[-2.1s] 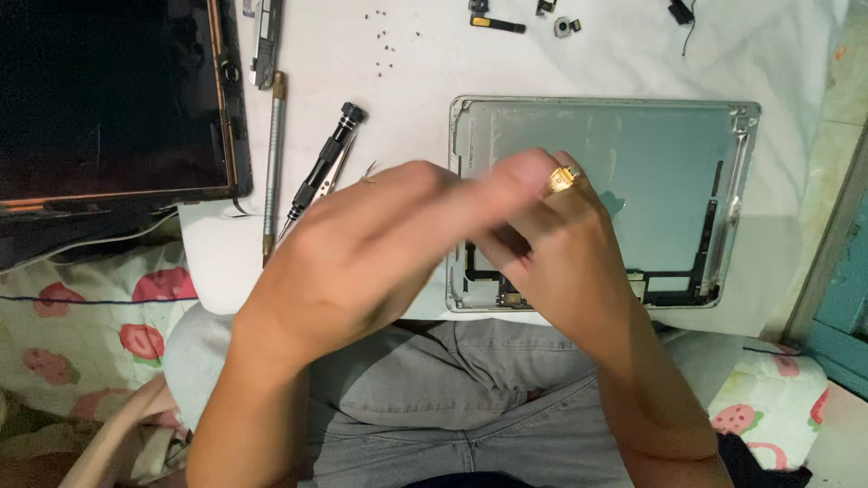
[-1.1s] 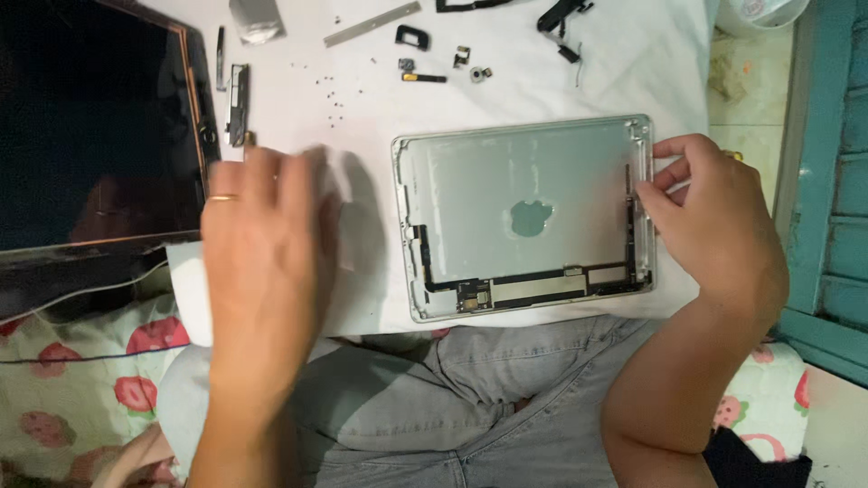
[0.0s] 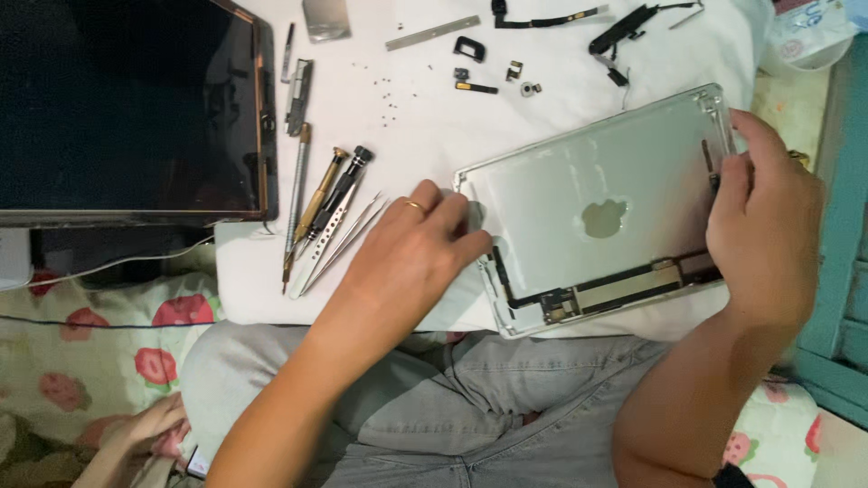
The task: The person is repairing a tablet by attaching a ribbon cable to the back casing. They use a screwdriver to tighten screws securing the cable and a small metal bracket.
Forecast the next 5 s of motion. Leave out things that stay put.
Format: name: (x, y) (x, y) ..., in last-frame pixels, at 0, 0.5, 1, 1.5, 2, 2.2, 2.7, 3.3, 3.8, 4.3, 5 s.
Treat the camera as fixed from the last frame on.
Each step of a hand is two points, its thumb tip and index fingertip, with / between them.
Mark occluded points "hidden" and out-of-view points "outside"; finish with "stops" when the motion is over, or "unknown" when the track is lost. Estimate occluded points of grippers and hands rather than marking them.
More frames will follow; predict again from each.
silver tablet back casing: (599, 213) (640, 245) (498, 243) (503, 232) (574, 208) (569, 213) (576, 208) stops
black speaker module with ribbon cable: (298, 96) (298, 96) (298, 96) (298, 96) (298, 96) (298, 96) (298, 96) (275, 86) (473, 215) (511, 240) (502, 244)
black antenna and flex cable assembly: (621, 31) (621, 31) (621, 31) (641, 49) (686, 5) (666, 14) (726, 90) stops
left hand: (454, 249)/(465, 249) (499, 247)/(487, 191) (395, 230)/(402, 241) (408, 216)/(411, 235) (474, 223)/(490, 227) (469, 237)/(476, 207) (312, 180)/(340, 173) (184, 214)/(209, 183) (436, 209)/(463, 180) (495, 230)/(516, 218) (509, 235)/(503, 233)
right hand: (742, 159)/(731, 117) (785, 172)/(781, 122) (721, 107)/(674, 49) (649, 52)/(644, 28) (682, 11)/(702, 7) (662, 31)/outside (367, 70)/(352, 65) (290, 58)/(304, 60) (489, 225)/(469, 202) (528, 245)/(524, 233) (513, 255)/(528, 227)

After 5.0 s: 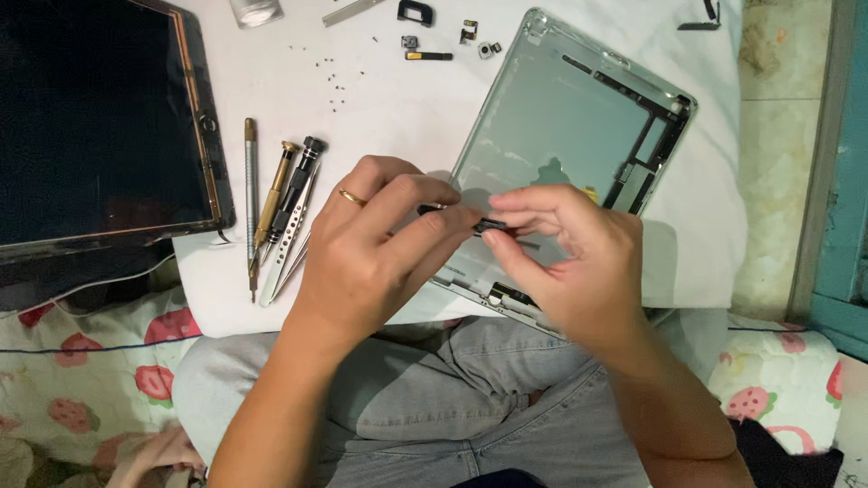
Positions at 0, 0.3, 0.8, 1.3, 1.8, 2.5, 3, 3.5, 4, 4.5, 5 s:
silver tablet back casing: (556, 174) (556, 174) (556, 174) (556, 174) (556, 174) (556, 174) (556, 174) (556, 174) (551, 175) (532, 167) (557, 151)
black speaker module with ribbon cable: (472, 221) (484, 221) (480, 207) (466, 218) (484, 210) (492, 194) (501, 187) (457, 217) (436, 215) (410, 203) (397, 193)
left hand: (472, 211)/(466, 209) (464, 206)/(465, 218) (406, 342)/(372, 339) (402, 205)/(405, 190) (405, 227)/(382, 237) (416, 213)/(397, 222) (408, 389)/(376, 382) (445, 226)/(445, 195) (420, 224)/(419, 202) (395, 213)/(392, 185) (383, 201)/(380, 174)
right hand: (488, 230)/(499, 199) (496, 225)/(502, 203) (519, 199)/(518, 197) (501, 212)/(510, 225) (516, 218)/(507, 234) (514, 203)/(524, 218) (528, 193)/(532, 212) (489, 225)/(502, 219) (625, 128)/(678, 79) (652, 72)/(657, 76) (670, 51)/(686, 35)

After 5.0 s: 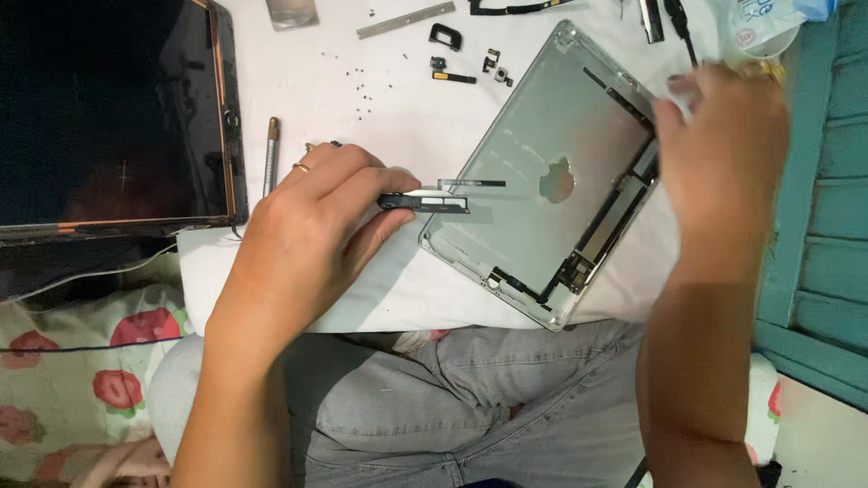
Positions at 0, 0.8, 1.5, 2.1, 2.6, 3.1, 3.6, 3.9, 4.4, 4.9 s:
black speaker module with ribbon cable: (423, 203) (367, 150) (369, 145) (388, 151) (381, 150) (396, 172) (456, 245) (475, 254) stops
small metal bracket: (491, 60) (490, 63) outside outside outside outside hidden hidden hidden hidden
small round camera module: (503, 77) hidden hidden (520, 70) outside (431, 1) hidden hidden hidden hidden
left hand: (411, 210)/(410, 184) (351, 163)/(341, 137) (353, 161)/(341, 137) (370, 164)/(362, 143) (364, 162)/(360, 139) (378, 180)/(374, 156) (443, 244)/(451, 216) (465, 257)/(475, 232) (470, 264)/(479, 232) (428, 202)/(444, 196)
right hand: (656, 98)/(671, 86) (509, 59)/(505, 59) outside (506, 82)/(505, 56) (441, 4)/outside unknown

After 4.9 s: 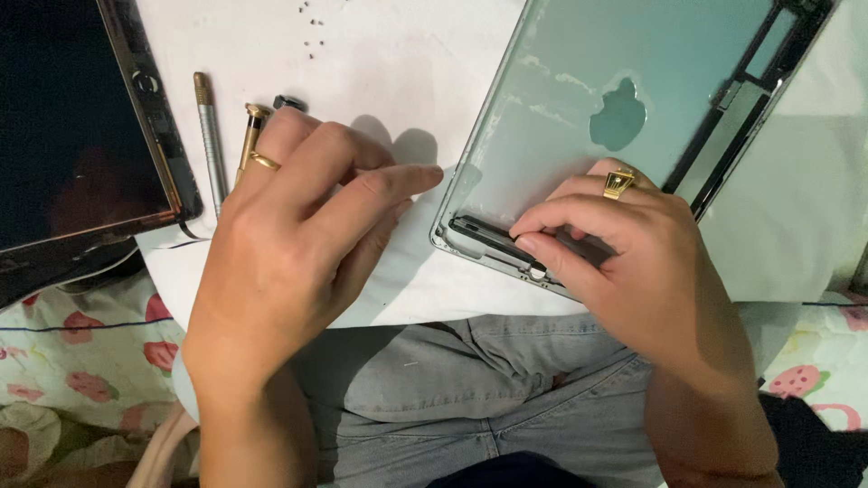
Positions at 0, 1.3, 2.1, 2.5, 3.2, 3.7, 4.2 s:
left hand: (402, 184)/(428, 169) (470, 226)/(499, 211) (476, 239)/(498, 217) (467, 234)/(487, 213) (477, 253)/(485, 220) (480, 256)/(488, 219) (469, 258)/(479, 224)
right hand: (517, 231)/(520, 235) (539, 221)/(517, 222) (536, 235)/(548, 247) (530, 228)/(545, 239) (530, 224)/(544, 246) (526, 224)/(551, 250) (522, 245)/(526, 224)

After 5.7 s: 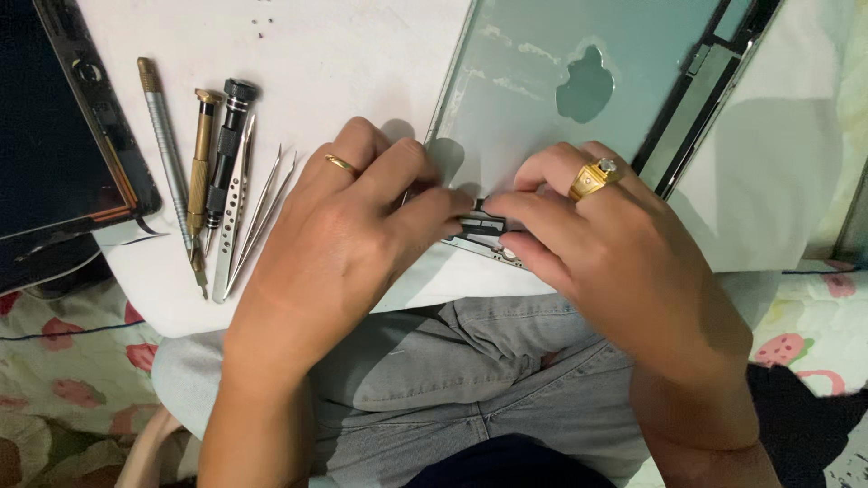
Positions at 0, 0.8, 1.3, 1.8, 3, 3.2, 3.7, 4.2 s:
black speaker module with ribbon cable: (472, 225) (472, 233) (471, 233) (473, 237) (457, 232) (459, 234) stops
left hand: (451, 206)/(461, 191) (459, 216)/(456, 202) (442, 206)/(451, 203) (449, 215)/(464, 207) (414, 198)/(436, 195) (430, 244)/(436, 201) (439, 228)/(454, 204) (444, 229)/(451, 202)
right hand: (506, 225)/(505, 208) (485, 216)/(497, 221) (485, 223)/(488, 219) (486, 221)/(494, 220) (479, 214)/(482, 220) (485, 214)/(483, 222) (483, 215)/(483, 223) (476, 263)/(484, 226)

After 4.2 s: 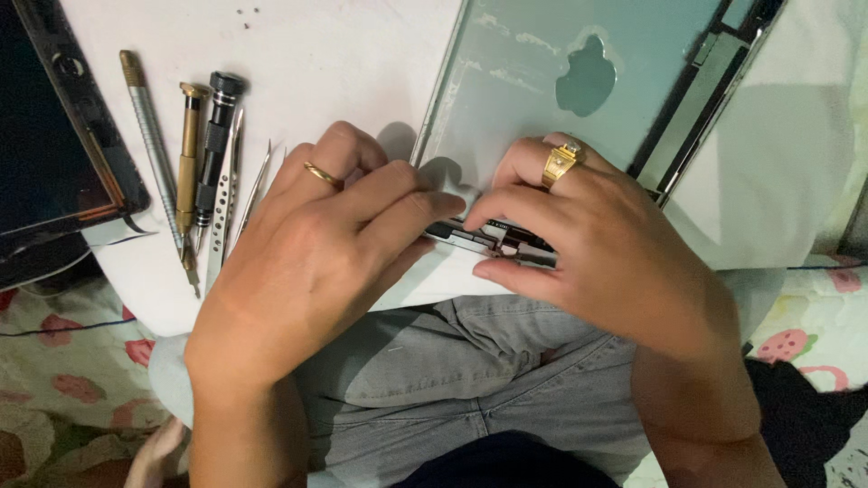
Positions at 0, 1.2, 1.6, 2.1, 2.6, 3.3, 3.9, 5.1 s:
black speaker module with ribbon cable: (458, 236) (476, 218) (466, 218) stops
left hand: (441, 227)/(448, 199) (465, 206)/(475, 180) (465, 222)/(458, 188) (466, 224)/(456, 188) (467, 219)/(440, 209) (473, 219)/(452, 197) (468, 221)/(438, 206) (473, 221)/(448, 205)
right hand: (474, 261)/(482, 223) (547, 205)/(533, 189) (492, 198)/(496, 184) (500, 181)/(495, 201) (496, 175)/(504, 211) (494, 215)/(481, 192) (490, 207)/(469, 184) (488, 216)/(489, 212)

